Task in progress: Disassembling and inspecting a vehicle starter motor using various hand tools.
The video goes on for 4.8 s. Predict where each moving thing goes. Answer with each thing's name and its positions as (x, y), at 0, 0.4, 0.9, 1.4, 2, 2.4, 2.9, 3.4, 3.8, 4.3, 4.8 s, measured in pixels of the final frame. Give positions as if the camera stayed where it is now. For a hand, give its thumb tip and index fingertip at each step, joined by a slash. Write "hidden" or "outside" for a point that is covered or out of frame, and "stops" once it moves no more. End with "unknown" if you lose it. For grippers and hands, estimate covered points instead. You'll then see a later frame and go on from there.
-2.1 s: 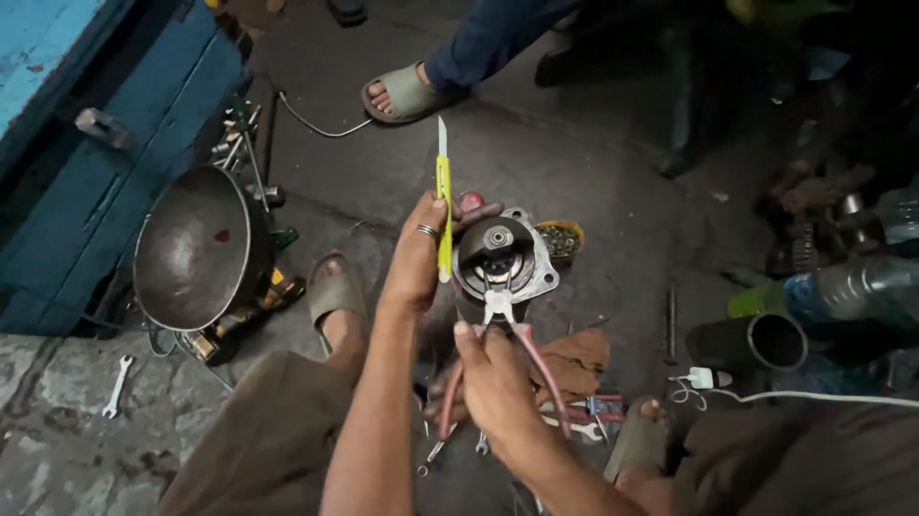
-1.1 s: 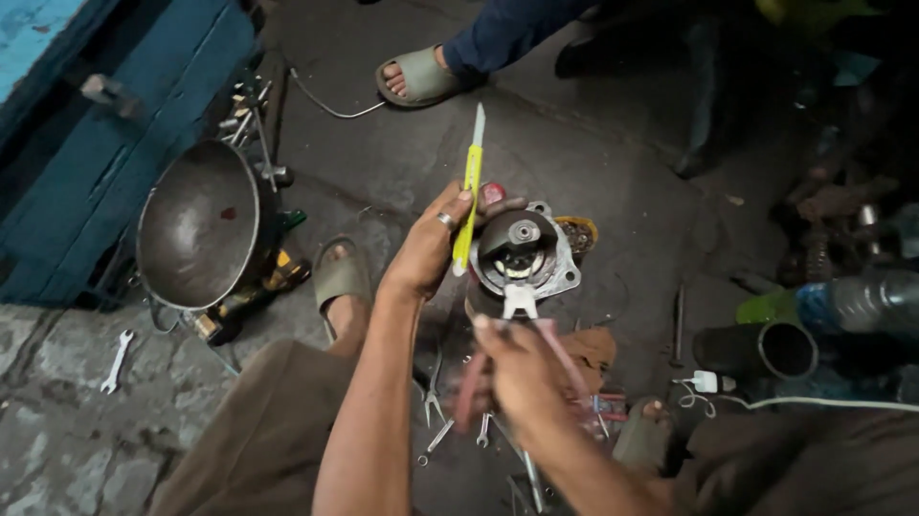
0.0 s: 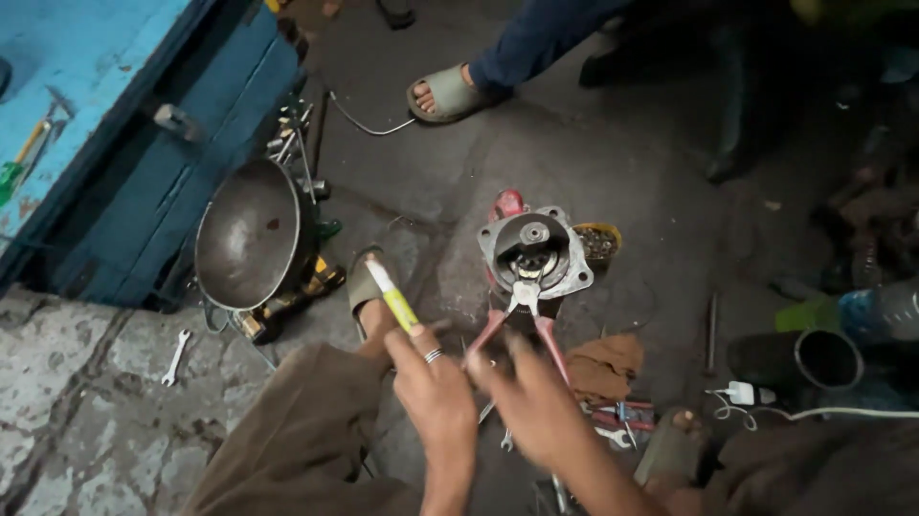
yellow utility knife: (404, 312) (404, 303) (382, 340) (329, 285) (310, 281) (392, 244) (422, 245) (456, 236) (464, 241) (472, 246) (474, 245)
red-handled circlip pliers: (521, 318) (521, 319) (515, 317) (512, 326) (522, 343) (518, 320) (536, 333) (613, 331) (611, 340) (619, 299) (606, 312)
left hand: (422, 325)/(430, 332) (421, 319)/(428, 327) (381, 343)/(398, 322) (323, 284)/(351, 265) (301, 280)/(332, 264) (388, 246)/(409, 258) (420, 249)/(439, 264) (455, 243)/(472, 260) (462, 247)/(480, 264) (469, 253)/(490, 263) (470, 251)/(491, 261)
right hand: (481, 352)/(487, 338) (534, 357)/(556, 330) (538, 366)/(468, 313) (530, 374)/(483, 333) (547, 422)/(475, 337) (545, 385)/(469, 323) (561, 389)/(507, 352) (644, 384)/(626, 386) (624, 392)/(629, 341) (628, 326)/(650, 265) (602, 352)/(640, 292)

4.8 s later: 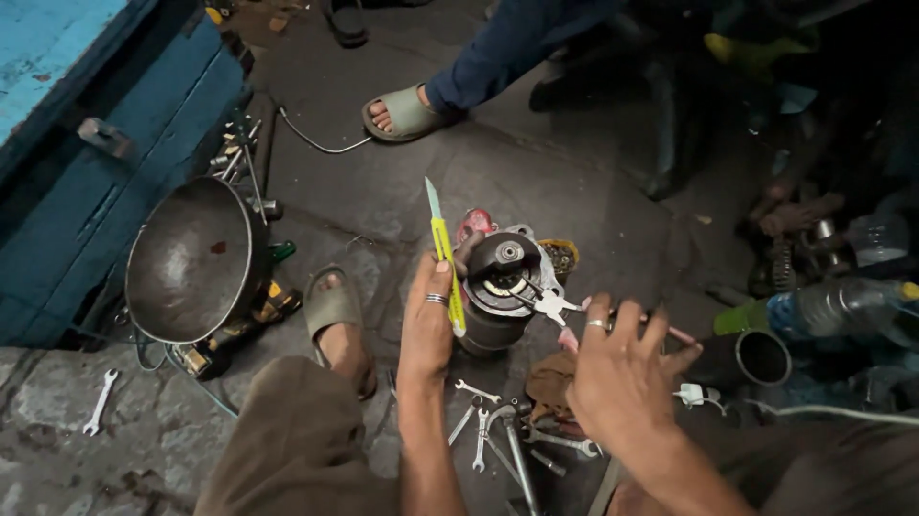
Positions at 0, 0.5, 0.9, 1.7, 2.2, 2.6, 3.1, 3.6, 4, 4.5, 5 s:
yellow utility knife: (445, 257) (443, 259) (442, 259) (482, 182) (473, 178) (472, 175) (474, 181) (479, 178) (481, 178) (481, 180) (487, 154)
red-handled circlip pliers: (572, 315) (569, 320) (567, 323) (560, 326) (559, 323) (556, 325) (557, 330) (559, 332) (558, 331) (558, 338) (366, 431)
left hand: (442, 263)/(463, 272) (440, 263)/(461, 275) (440, 264)/(462, 272) (472, 178)/(490, 196) (462, 178)/(483, 191) (461, 176)/(482, 188) (464, 181)/(483, 195) (470, 178)/(487, 190) (471, 177)/(489, 190) (474, 180)/(490, 194) (479, 159)/(495, 172)
right hand: (570, 354)/(600, 295) (551, 369)/(600, 306) (553, 367)/(596, 311) (546, 345)/(591, 317) (546, 343)/(586, 318) (542, 344)/(587, 320) (543, 344)/(586, 319) (542, 347)/(582, 322) (542, 346)/(577, 324) (542, 361)/(576, 335) (509, 412)/(503, 397)

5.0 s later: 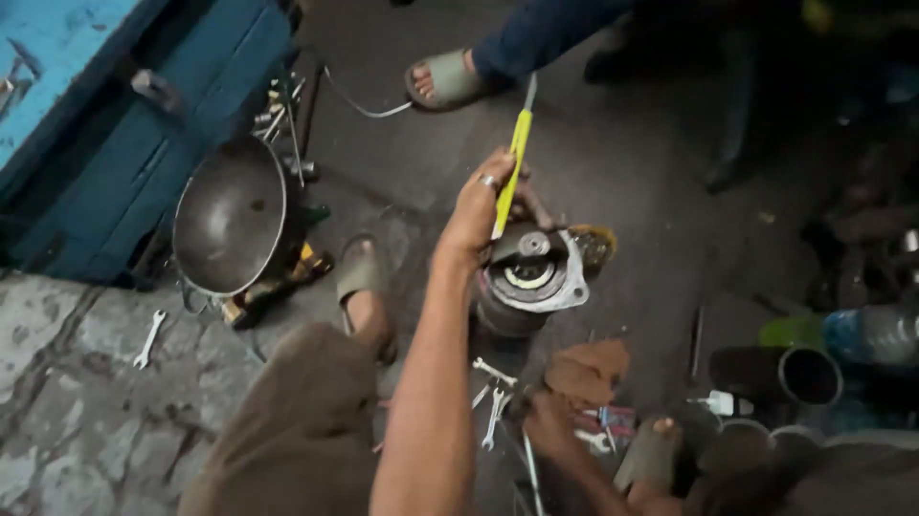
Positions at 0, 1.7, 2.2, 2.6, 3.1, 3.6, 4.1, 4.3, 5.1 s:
yellow utility knife: (515, 155) (630, 356) (596, 354) (585, 354) (584, 343) (565, 332) (572, 320) (573, 318) (585, 329)
starter motor with red solenoid: (528, 269) (495, 272) (495, 272) (496, 273) (487, 265) (488, 264) (488, 261) (489, 261) (516, 268)
right hand: (523, 418)/(518, 402) (628, 340)/(626, 307) (602, 367)/(596, 330) (593, 370)/(583, 328) (593, 356)/(576, 320) (570, 344)/(565, 310) (580, 337)/(572, 304) (584, 334)/(576, 298) (582, 343)/(571, 300)

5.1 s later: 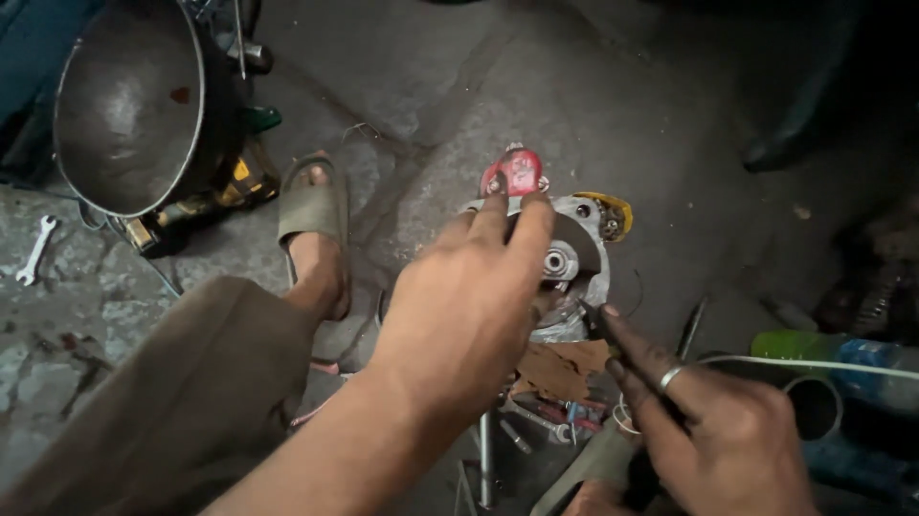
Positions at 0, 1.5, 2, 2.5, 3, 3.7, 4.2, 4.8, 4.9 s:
yellow utility knife: (632, 365) (625, 361) (620, 365) (615, 349) (613, 341) (794, 354) (790, 390) (796, 394) (805, 355)
left hand: (535, 306)/(532, 200) (508, 286)/(524, 199) (506, 281)/(532, 192) (523, 281)/(542, 195) (532, 294)/(548, 195) (537, 296)/(548, 189) (537, 294)/(569, 173) (539, 293)/(567, 183) (537, 291)/(566, 185)
right hand: (622, 382)/(619, 320) (602, 350)/(599, 290) (595, 358)/(588, 302) (597, 345)/(596, 287) (596, 353)/(594, 291) (640, 292)/(632, 262) (633, 319)/(637, 278) (629, 324)/(624, 296) (634, 324)/(623, 295)

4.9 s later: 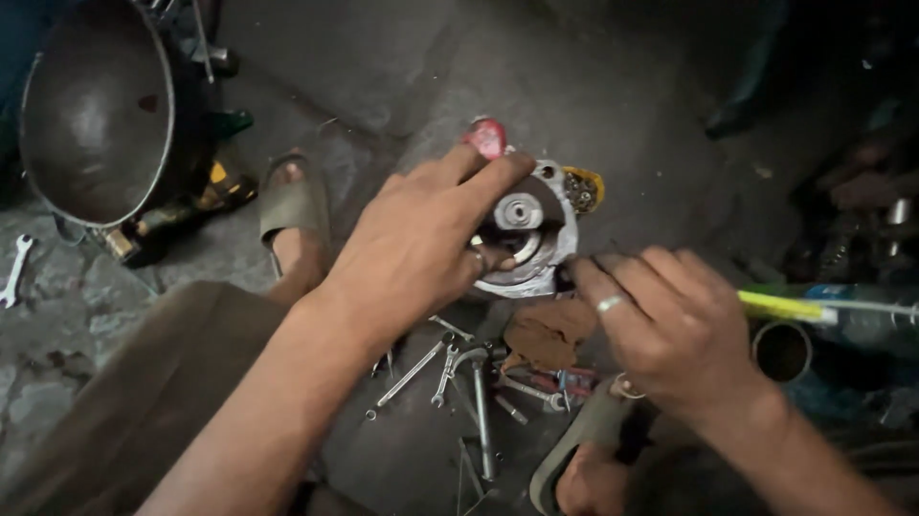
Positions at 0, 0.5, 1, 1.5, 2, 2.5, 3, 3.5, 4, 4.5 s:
yellow utility knife: (754, 301) (698, 325) (681, 380) (648, 438) (598, 374) (632, 367) (628, 374) (623, 380) hidden hidden
starter motor with red solenoid: (517, 226) (510, 240) (520, 249) (496, 245) (444, 243) (429, 247) (433, 250) (437, 246) (436, 245) (450, 247)
left hand: (505, 265)/(523, 159) (493, 260)/(529, 161) (503, 260)/(549, 159) (453, 244)/(478, 173) (408, 225)/(412, 182) (422, 230)/(396, 169) (426, 232)/(397, 171) (429, 232)/(401, 169) (427, 232)/(397, 171) (430, 236)/(408, 174)
right hand: (599, 288)/(587, 261) (538, 341)/(523, 299) (530, 335)/(513, 303) (505, 323)/(502, 320) (484, 338)/(459, 293) (541, 336)/(502, 285) (540, 333)/(509, 283) (521, 325)/(496, 283) (593, 338)/(555, 296) (643, 333)/(600, 285)

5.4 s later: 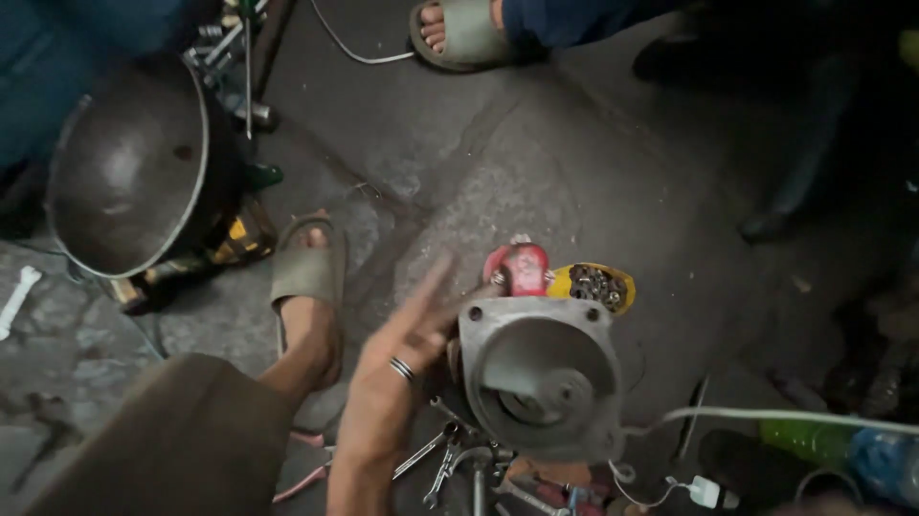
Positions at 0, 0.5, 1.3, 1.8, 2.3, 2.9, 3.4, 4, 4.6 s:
yellow utility knife: hidden (810, 385) (533, 511) (700, 433) (719, 413) (706, 416) (709, 416) (719, 427) (722, 444)
starter motor with red solenoid: (534, 365) (523, 328) (487, 356) (483, 363) (494, 368) (504, 365) stops
left hand: (440, 334)/(453, 265) (428, 318)/(442, 288) (431, 250)/(490, 275) (451, 259)/(496, 294) (462, 259)/(504, 293) (475, 259)/(511, 283) (472, 259)/(510, 285) (472, 254)/(511, 286) (468, 252)/(509, 285)

